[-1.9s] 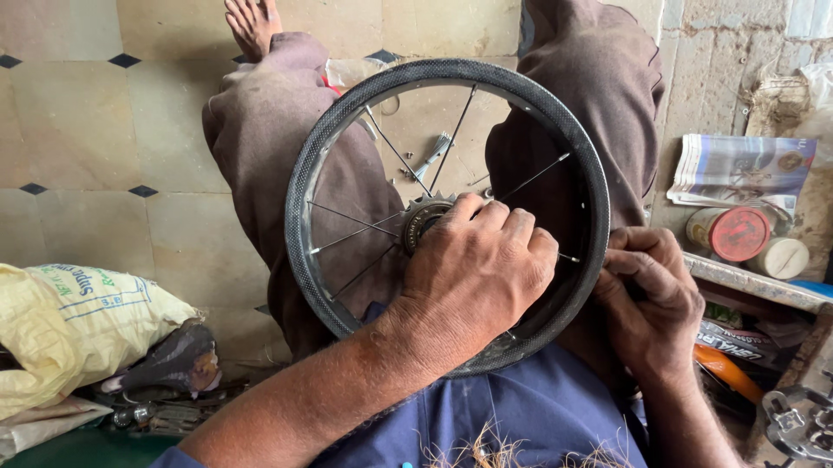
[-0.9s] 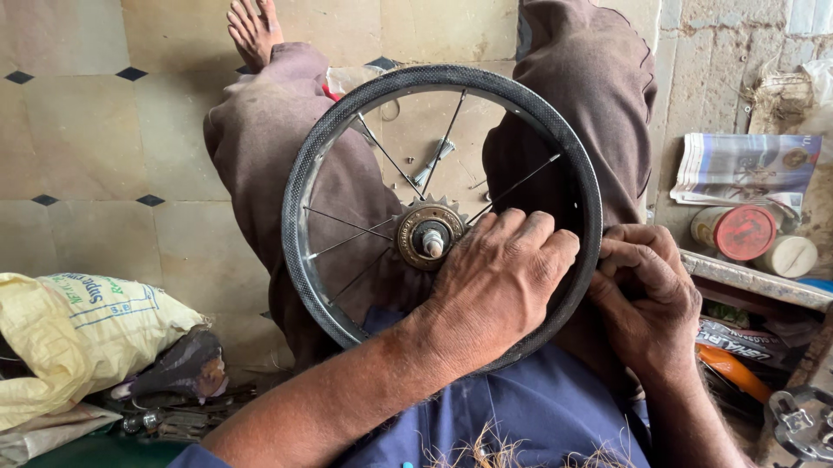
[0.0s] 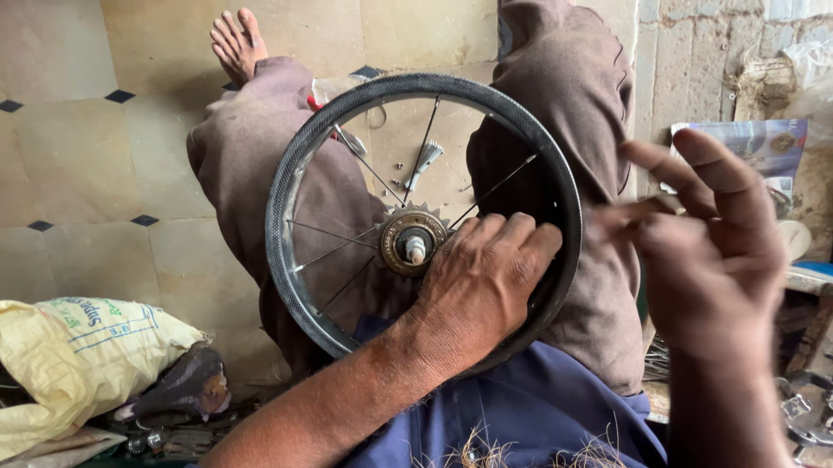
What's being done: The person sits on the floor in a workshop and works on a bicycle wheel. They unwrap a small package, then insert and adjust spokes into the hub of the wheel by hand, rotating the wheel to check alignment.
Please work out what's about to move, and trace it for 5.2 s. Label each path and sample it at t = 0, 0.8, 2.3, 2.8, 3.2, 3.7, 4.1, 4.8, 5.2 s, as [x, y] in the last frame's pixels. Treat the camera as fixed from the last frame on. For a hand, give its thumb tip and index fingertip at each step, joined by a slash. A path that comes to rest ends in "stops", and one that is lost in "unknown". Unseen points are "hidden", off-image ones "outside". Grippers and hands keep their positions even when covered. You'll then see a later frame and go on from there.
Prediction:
small black bicycle wheel with sprocket: [422, 229] [420, 229] [452, 231] [445, 224] [449, 226] [450, 227] [450, 219] [450, 226] [456, 220]
left hand: [538, 259]/[545, 248] [540, 255]/[546, 241] [346, 136]/[355, 99] [373, 98]/[388, 50] [386, 86]/[396, 54] [356, 106]/[373, 70] [349, 101]/[357, 64] [386, 172]/[363, 155] [319, 143]/[321, 96]
right hand: [666, 224]/[675, 157] [568, 274]/[575, 258] [596, 262]/[591, 250] [520, 210]/[565, 126] [530, 206]/[543, 124] [533, 207]/[548, 125] [523, 205]/[548, 116] [520, 211]/[524, 158] [530, 202]/[541, 155]

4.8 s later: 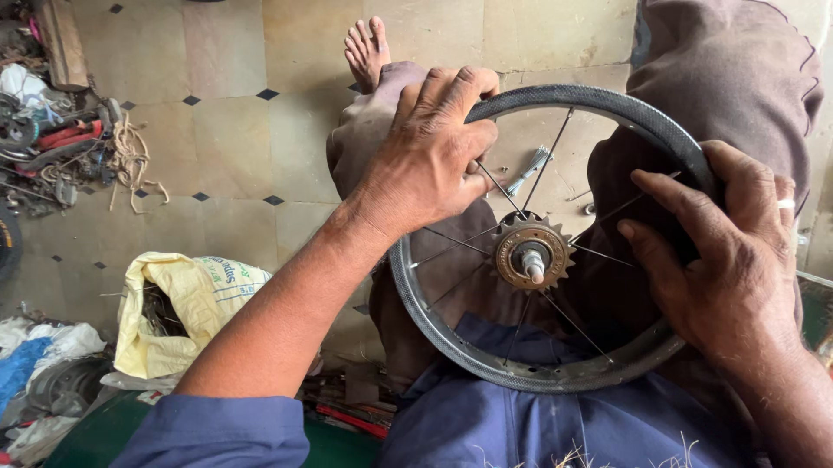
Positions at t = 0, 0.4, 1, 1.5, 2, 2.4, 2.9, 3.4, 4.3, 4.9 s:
small black bicycle wheel with sprocket: [549, 239] [556, 234] [568, 224] [571, 230] [542, 239] [545, 239] [547, 237] [553, 239] [544, 241] [546, 242]
left hand: [489, 178]/[469, 160] [434, 148]/[441, 103] [412, 204]/[405, 202] [404, 213]/[403, 212] [420, 236]/[393, 217] [417, 237]/[399, 230] [421, 235]/[400, 223] stops
right hand: [632, 233]/[646, 176] [645, 224]/[667, 175] [655, 213]/[679, 170] [757, 224]/[772, 195] [715, 314]/[737, 287] [720, 304]/[735, 285] [726, 296]/[743, 276] [722, 174]/[723, 148] [702, 187]/[703, 158] [709, 188]/[710, 159]

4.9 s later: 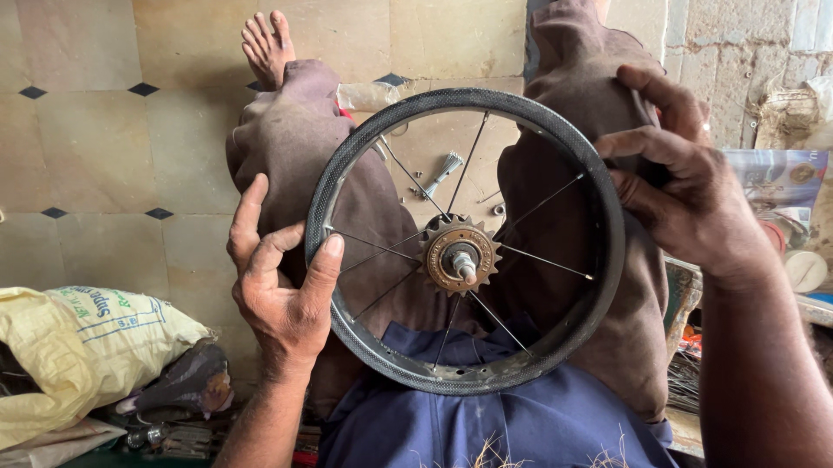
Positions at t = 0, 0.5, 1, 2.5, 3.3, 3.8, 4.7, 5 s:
small black bicycle wheel with sprocket: [465, 242] [465, 242] [470, 241] [510, 224] [509, 221] [488, 203] stops
left hand: [337, 245]/[316, 232] [338, 244]/[316, 232] [342, 242]/[318, 230] [309, 265]/[308, 243] [377, 322]/[362, 313] [323, 249]/[315, 234] [333, 256]/[331, 236] [335, 265]/[326, 239]
right hand: [597, 185]/[596, 159] [596, 185]/[594, 159] [599, 182]/[598, 160] [575, 234]/[584, 141] [485, 290]/[469, 186] [460, 264]/[475, 168] [494, 256]/[505, 172] [494, 249]/[505, 168]

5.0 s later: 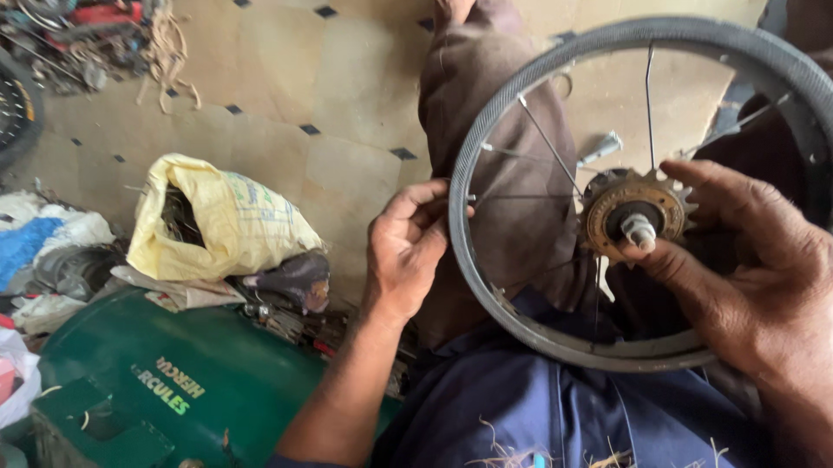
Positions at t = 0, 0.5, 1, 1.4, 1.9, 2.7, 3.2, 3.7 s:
small black bicycle wheel with sprocket: [644, 198] [647, 191] [640, 190] [620, 200] [607, 192] [684, 204] [678, 128] [714, 209]
left hand: [452, 217]/[449, 190] [484, 297]/[474, 283] [518, 287]/[526, 271] [503, 283]/[506, 276] [552, 364]/[585, 312] [777, 289]/[784, 211] [536, 268]/[606, 125] [779, 418]/outside
right hand: [629, 249]/[675, 166] [628, 241]/[672, 164] [624, 250]/[667, 166] [599, 258]/[634, 173] [633, 238]/[679, 170] outside outside outside

